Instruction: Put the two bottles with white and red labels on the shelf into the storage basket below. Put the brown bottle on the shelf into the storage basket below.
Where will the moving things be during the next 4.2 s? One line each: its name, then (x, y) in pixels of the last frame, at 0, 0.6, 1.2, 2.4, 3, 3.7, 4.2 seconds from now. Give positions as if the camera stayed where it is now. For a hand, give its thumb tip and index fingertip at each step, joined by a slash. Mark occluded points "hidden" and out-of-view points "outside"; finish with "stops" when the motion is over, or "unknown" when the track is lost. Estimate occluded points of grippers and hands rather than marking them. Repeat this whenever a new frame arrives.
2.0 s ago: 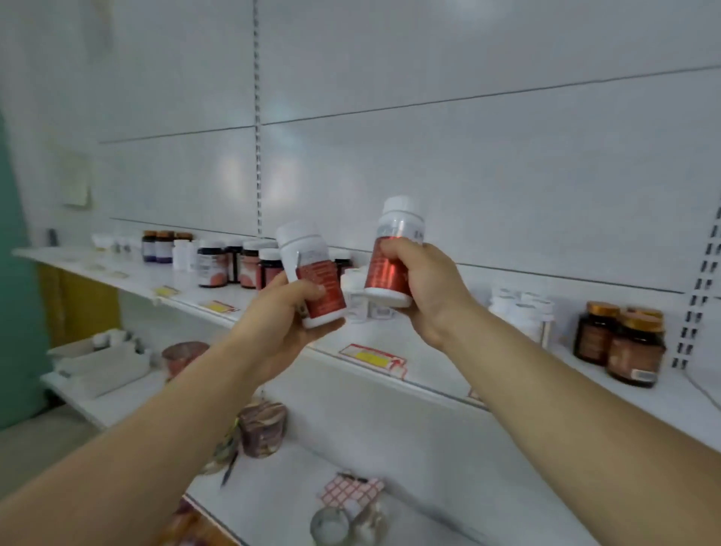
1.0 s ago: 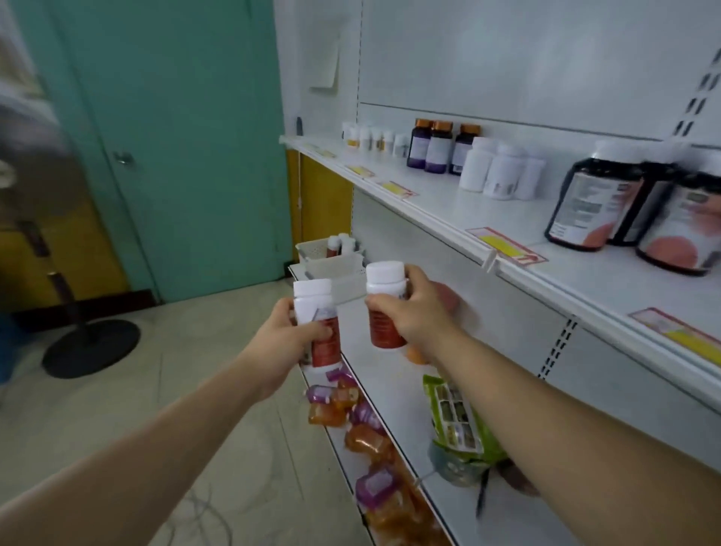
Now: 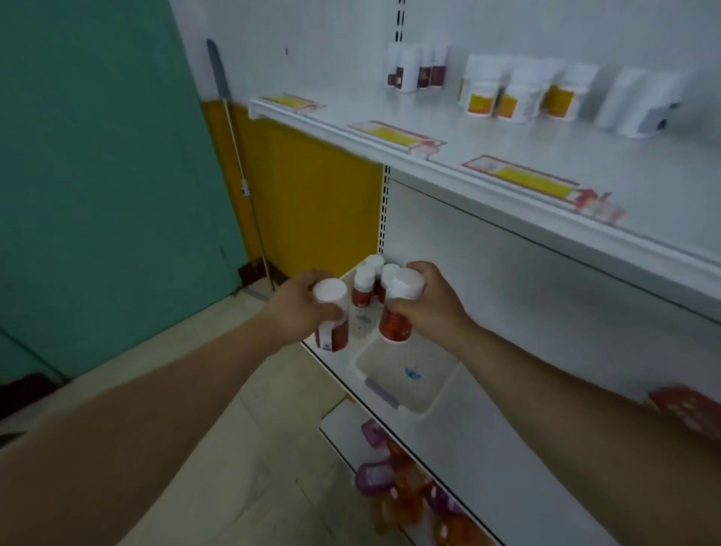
white bottle with red label: (331, 314) (342, 286) (342, 287) hidden hidden hidden hidden
white bottle with red label: (401, 304) (373, 285) (366, 290) hidden hidden hidden hidden
left hand: (343, 308)/(333, 277) (341, 285)/(346, 265) (338, 298)/(348, 269) unknown
right hand: (388, 303)/(402, 269) (361, 284)/(381, 264) (369, 290)/(391, 264) unknown

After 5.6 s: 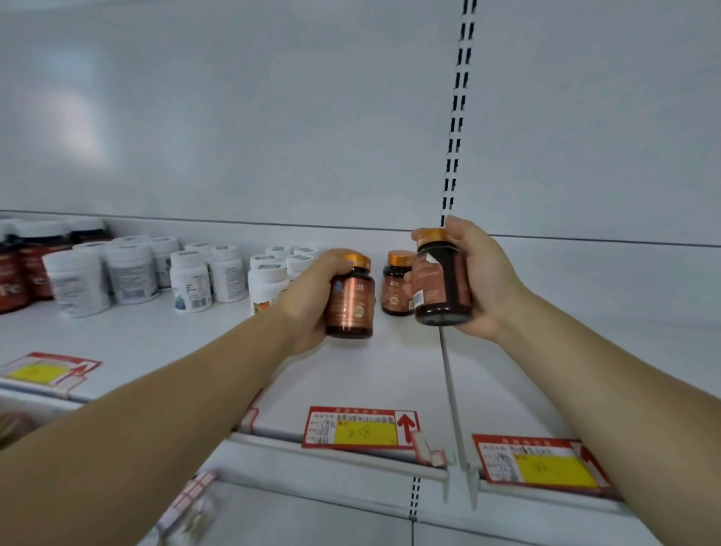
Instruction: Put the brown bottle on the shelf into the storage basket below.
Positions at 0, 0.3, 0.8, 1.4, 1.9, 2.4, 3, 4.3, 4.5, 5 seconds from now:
brown bottle with orange cap and peeling label: (439, 278) (423, 287) (412, 326) stops
brown bottle with orange cap: (350, 296) (354, 285) (351, 280) (349, 265) (345, 243) (323, 229) (328, 254) (332, 250) (332, 280) (358, 291)
brown bottle with orange cap: (398, 284) (398, 284) (398, 284) (407, 232) (431, 224) (399, 220) (401, 229) (420, 221) (425, 225) (399, 275)
left hand: (357, 265)/(369, 263) (346, 253)/(358, 236) (364, 285)/(358, 247) (341, 253)/(356, 234) (343, 233)/(365, 228) (326, 221)/(340, 206) (332, 262)/(338, 210) (316, 213)/(343, 224) (342, 293)/(336, 223) (357, 305)/(350, 249)
right hand: (430, 228)/(413, 234) (408, 255)/(402, 235) (402, 239)/(398, 224) (408, 200)/(404, 196) (412, 185)/(410, 176) (386, 180)/(387, 161) (390, 198)/(390, 168) (418, 178)/(403, 192) (409, 227)/(428, 173) (391, 279)/(390, 239)

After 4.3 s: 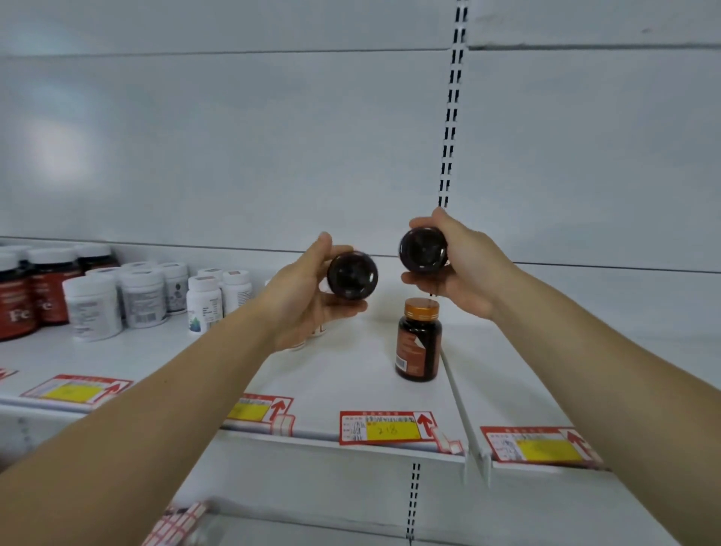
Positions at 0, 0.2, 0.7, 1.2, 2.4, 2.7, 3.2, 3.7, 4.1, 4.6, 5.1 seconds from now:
brown bottle with orange cap and peeling label: (418, 340) (418, 340) (418, 340) (418, 340) outside outside outside outside outside outside outside
brown bottle with orange cap: (353, 275) (349, 301) (365, 311) (367, 303) stops
brown bottle with orange cap: (424, 250) (425, 253) (399, 295) (392, 303) stops
left hand: (340, 243)/(360, 252) (358, 312)/(350, 251) (365, 323)/(355, 273) (374, 343)/(364, 300) outside outside outside outside outside outside outside
right hand: (423, 215)/(409, 226) (413, 254)/(427, 209) (392, 299)/(390, 264) (419, 257)/(407, 267) outside outside outside outside outside outside outside

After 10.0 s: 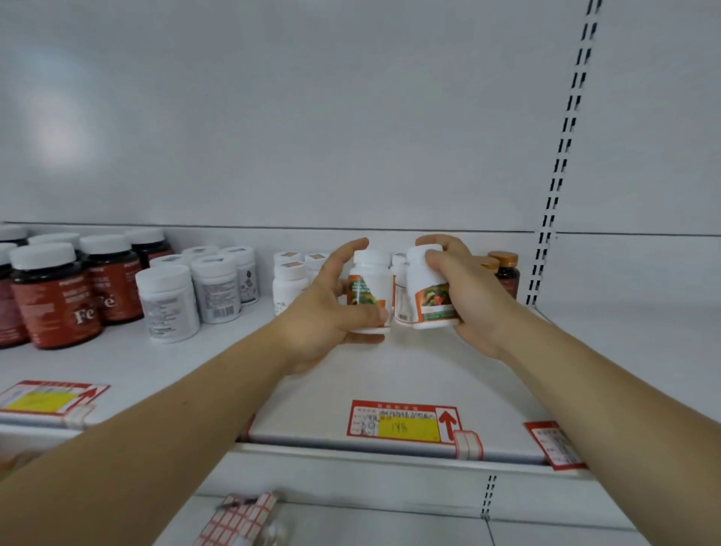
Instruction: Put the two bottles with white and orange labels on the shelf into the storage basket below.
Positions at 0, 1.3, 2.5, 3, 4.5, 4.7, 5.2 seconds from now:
white bottle with orange label: (370, 290) (369, 266) outside outside outside outside outside
white bottle with orange label: (431, 287) (430, 247) outside outside outside outside outside
left hand: (388, 317)/(376, 241) (382, 287)/(382, 214) outside outside outside outside outside
right hand: (425, 253)/(415, 242) (432, 204)/(423, 194) outside outside outside outside outside

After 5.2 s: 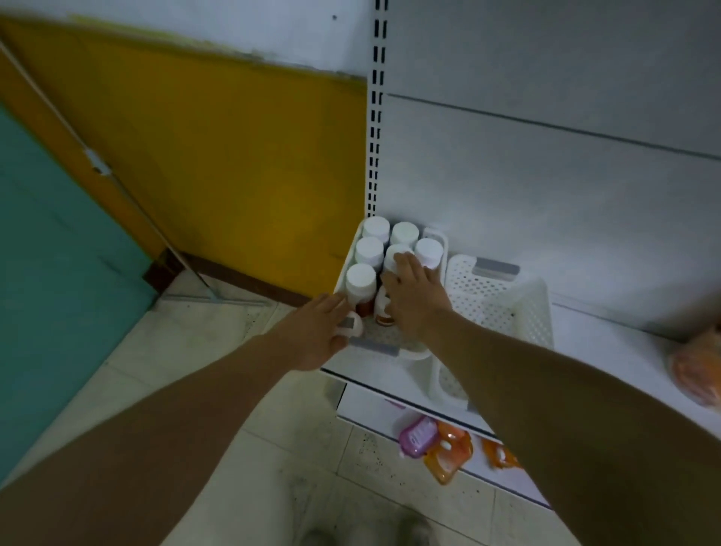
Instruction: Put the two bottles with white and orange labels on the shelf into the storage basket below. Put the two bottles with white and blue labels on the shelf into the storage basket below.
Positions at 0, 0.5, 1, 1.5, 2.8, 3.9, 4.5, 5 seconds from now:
left hand: (350, 332)/(351, 293) (465, 335)/(467, 290) unknown
right hand: (388, 298)/(384, 261) (532, 286)/(559, 237) unknown

